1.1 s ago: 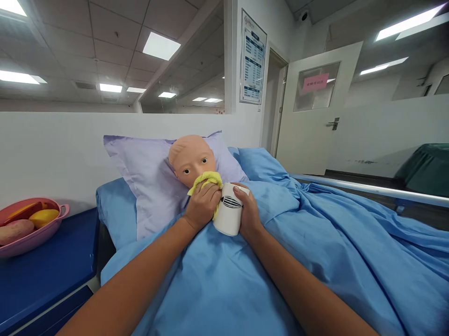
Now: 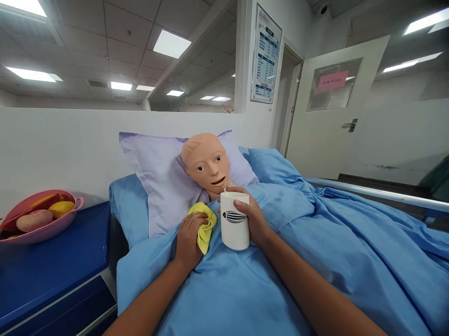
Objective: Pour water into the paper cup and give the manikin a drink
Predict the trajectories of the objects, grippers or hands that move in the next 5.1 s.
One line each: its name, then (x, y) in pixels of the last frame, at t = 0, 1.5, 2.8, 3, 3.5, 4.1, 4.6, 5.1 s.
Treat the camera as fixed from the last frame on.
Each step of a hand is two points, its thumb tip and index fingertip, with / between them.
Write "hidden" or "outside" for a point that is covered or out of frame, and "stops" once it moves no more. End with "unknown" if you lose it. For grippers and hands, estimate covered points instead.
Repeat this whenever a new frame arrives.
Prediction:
white paper cup with straw: (234, 220) (233, 219) (231, 219) (231, 220) (233, 219) (243, 213) stops
yellow cloth: (204, 224) (201, 225) (201, 225) (201, 225) (201, 225) (216, 187) (220, 192) (222, 195)
left hand: (204, 229)/(208, 225) (201, 229)/(206, 224) (201, 228)/(205, 223) (201, 228)/(205, 222) (198, 226)/(198, 209) (214, 188)/(215, 180) (228, 201)/(236, 194) (231, 201)/(237, 193)
right hand: (232, 201)/(230, 191) (231, 193)/(226, 191) (230, 195)/(227, 191) (229, 195)/(227, 191) (233, 195)/(228, 191) (251, 190)/(250, 185) stops

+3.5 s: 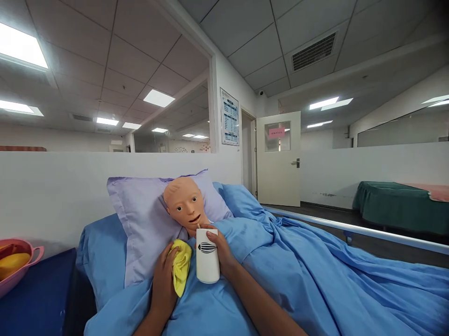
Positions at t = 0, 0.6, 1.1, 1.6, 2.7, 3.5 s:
white paper cup with straw: (207, 255) (215, 248) (217, 245) (216, 247) (183, 263) (15, 293)
yellow cloth: (181, 265) (193, 226) (197, 229) (198, 232) outside outside
left hand: (177, 266)/(178, 248) (191, 227)/(192, 220) (204, 238)/(210, 230) (205, 238)/(211, 230) outside/(15, 332) outside
right hand: (206, 232)/(204, 228) (219, 227)/(221, 222) (221, 225)/(222, 223) (221, 225)/(221, 223) (176, 245)/(187, 233) outside/(42, 259)

